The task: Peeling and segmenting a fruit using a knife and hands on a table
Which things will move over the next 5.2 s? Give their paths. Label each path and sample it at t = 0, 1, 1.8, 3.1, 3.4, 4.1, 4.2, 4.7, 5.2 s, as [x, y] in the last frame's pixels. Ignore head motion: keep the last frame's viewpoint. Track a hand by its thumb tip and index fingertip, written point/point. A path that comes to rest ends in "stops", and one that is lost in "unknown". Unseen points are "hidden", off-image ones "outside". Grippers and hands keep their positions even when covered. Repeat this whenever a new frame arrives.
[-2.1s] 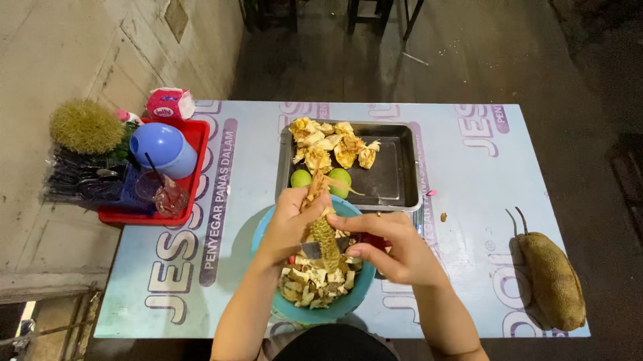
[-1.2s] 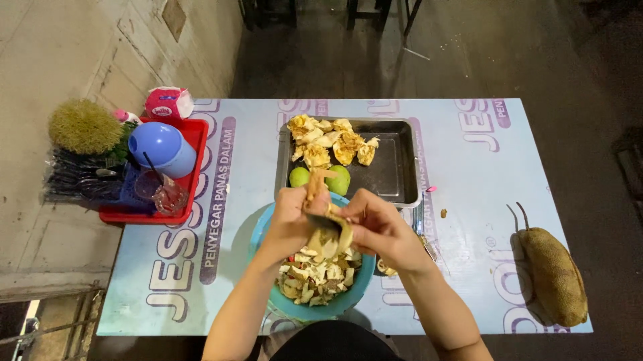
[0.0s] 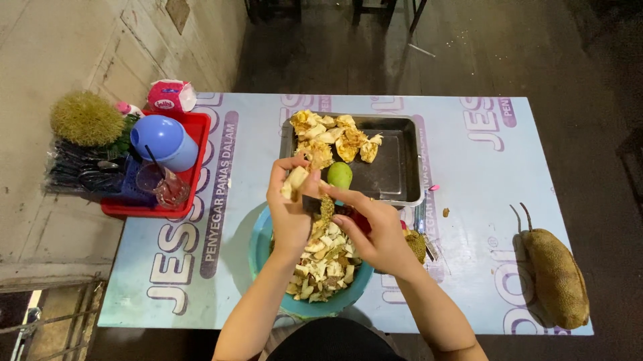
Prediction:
red-handled knife: [340, 211] [330, 220] [328, 232] [341, 213] [322, 214] [331, 210] [331, 213] [391, 222] [337, 222]
jackfruit wedge with stringy yellow flesh: [304, 189] [288, 193] [301, 194] [313, 183] [316, 197] [321, 216] [322, 221] [291, 232] [279, 202]
left hand: [316, 169]/[306, 163] [273, 169]/[283, 164] [266, 179]/[288, 182] [289, 165]/[304, 184] [299, 179]/[318, 191] [311, 193]/[329, 210] [314, 199]/[331, 216] [283, 206]/[299, 217] [282, 197]/[286, 188]
right hand: [333, 219]/[323, 189] [345, 231]/[326, 224] [331, 245]/[324, 190] [327, 217]/[328, 179] [325, 223]/[326, 186] [341, 224]/[335, 201] [342, 225]/[333, 205] [384, 197]/[378, 177] [345, 230]/[336, 200]

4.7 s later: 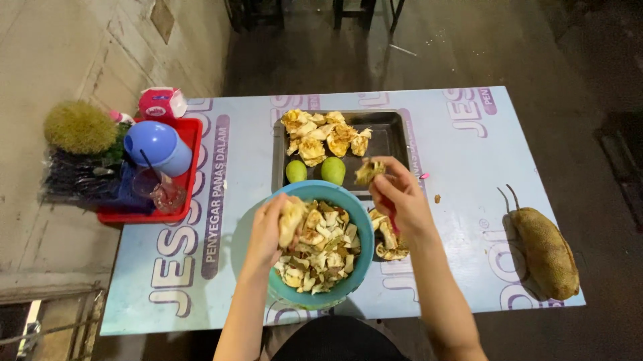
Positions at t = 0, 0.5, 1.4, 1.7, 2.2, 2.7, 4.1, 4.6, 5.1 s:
red-handled knife: [386, 201] [334, 206] [303, 210] [322, 203] [316, 205] [317, 205] [325, 212] [322, 224] [306, 222]
jackfruit wedge with stringy yellow flesh: [291, 220] [278, 191] [292, 177] [292, 173] [293, 173] [298, 176] [300, 182] [306, 198] [298, 199]
left hand: [282, 194]/[297, 205] [280, 186]/[283, 178] [295, 160]/[288, 156] [291, 156]/[285, 155] [293, 167]/[285, 160] [307, 170]/[299, 171] [304, 176]/[298, 182] [309, 196]/[302, 199] [299, 197]/[290, 199]
right hand: [377, 178]/[370, 160] [343, 212]/[333, 185] [307, 225]/[303, 181] [309, 228]/[310, 174] [318, 214]/[307, 174] [320, 214]/[321, 182] [335, 217]/[333, 190] [333, 231]/[330, 195] [323, 224]/[312, 201]

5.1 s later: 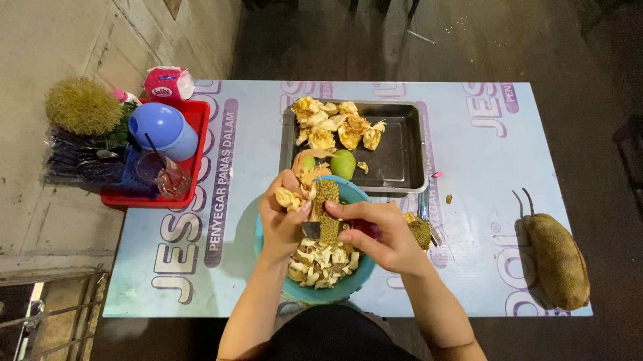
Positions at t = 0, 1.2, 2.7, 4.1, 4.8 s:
red-handled knife: [318, 230] [332, 215] [360, 208] [331, 225] [338, 199]
jackfruit wedge with stringy yellow flesh: [309, 203] [315, 200] [308, 196] [323, 202] [327, 201]
left hand: [311, 201]/[301, 202] [324, 227]/[304, 159] [300, 178]/[300, 171] [313, 173]/[312, 190] [326, 179]/[327, 180]
right hand: [336, 232]/[326, 207] [334, 223]/[327, 178] [356, 242]/[370, 159] [336, 231]/[331, 188] [343, 213]/[337, 182]

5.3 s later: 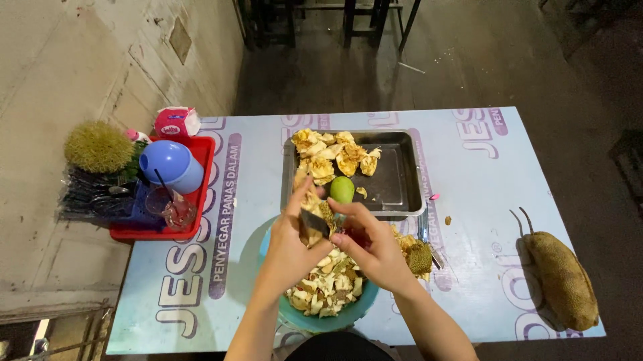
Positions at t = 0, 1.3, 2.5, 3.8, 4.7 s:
red-handled knife: [323, 227] [333, 225] [333, 218] [352, 209] [334, 232]
jackfruit wedge with stringy yellow flesh: [315, 213] [322, 215] [322, 226] [330, 232] [316, 222]
left hand: [331, 239]/[309, 182] [326, 238]/[324, 243] [323, 232]/[331, 231] [332, 240]/[333, 237] [311, 233]/[321, 216]
right hand: [333, 238]/[329, 208] [337, 232]/[334, 198] [345, 227]/[340, 210] [353, 210]/[347, 196] [335, 242]/[330, 211]

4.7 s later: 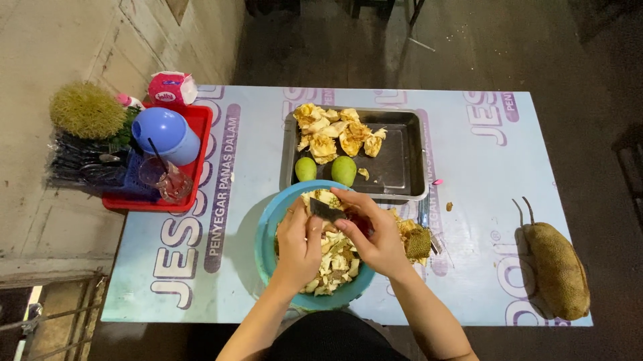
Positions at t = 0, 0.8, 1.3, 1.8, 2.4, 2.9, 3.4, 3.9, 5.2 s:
red-handled knife: [337, 215] [369, 217] [333, 220] [332, 210] [336, 217] [335, 216] [338, 221] [335, 216] [351, 226]
jackfruit wedge with stringy yellow flesh: [318, 203] [319, 225] [312, 208] [315, 216] [312, 218] [318, 221] [318, 226] [317, 221] [292, 216]
left hand: [312, 214]/[323, 197] [302, 222]/[316, 227] [318, 220]/[312, 224] [325, 224]/[324, 225] [322, 223]/[323, 227] [316, 228]/[321, 223] [323, 232]/[324, 239] [321, 230]/[319, 233] [284, 219]/[279, 209]
right hand: [337, 224]/[334, 192] [368, 205]/[360, 198] [336, 227]/[326, 187] [333, 217]/[326, 196] [342, 225]/[325, 198] [341, 222]/[332, 210] [344, 225]/[332, 211] [339, 223]/[327, 204] [357, 226]/[342, 211]

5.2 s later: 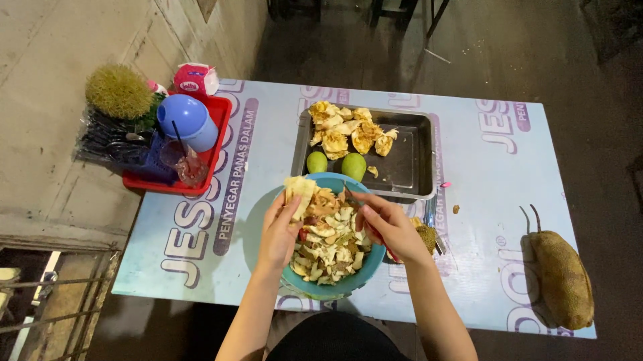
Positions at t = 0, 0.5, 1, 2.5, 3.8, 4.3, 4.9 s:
red-handled knife: [360, 209] [359, 200] [380, 197] [411, 192] [439, 208] [384, 192] [373, 212]
jackfruit wedge with stringy yellow flesh: [303, 197] [314, 210] [327, 193] [389, 146] [404, 153] stops
jackfruit chunk with bumpy green rind: [425, 238] [425, 238] [425, 238] [425, 238] [420, 223] [354, 223] [344, 205]
left hand: [297, 196]/[291, 191] [329, 222]/[316, 206] [310, 205]/[305, 172] [331, 193]/[326, 192] [339, 221]/[335, 200] [346, 218]/[348, 208] [333, 184]/[341, 182]
right hand: [365, 209]/[351, 195] [335, 218]/[337, 206] [357, 201]/[359, 196] [398, 159]/[410, 156] [413, 221]/[424, 207] [361, 210]/[367, 195] [384, 224]/[369, 194]

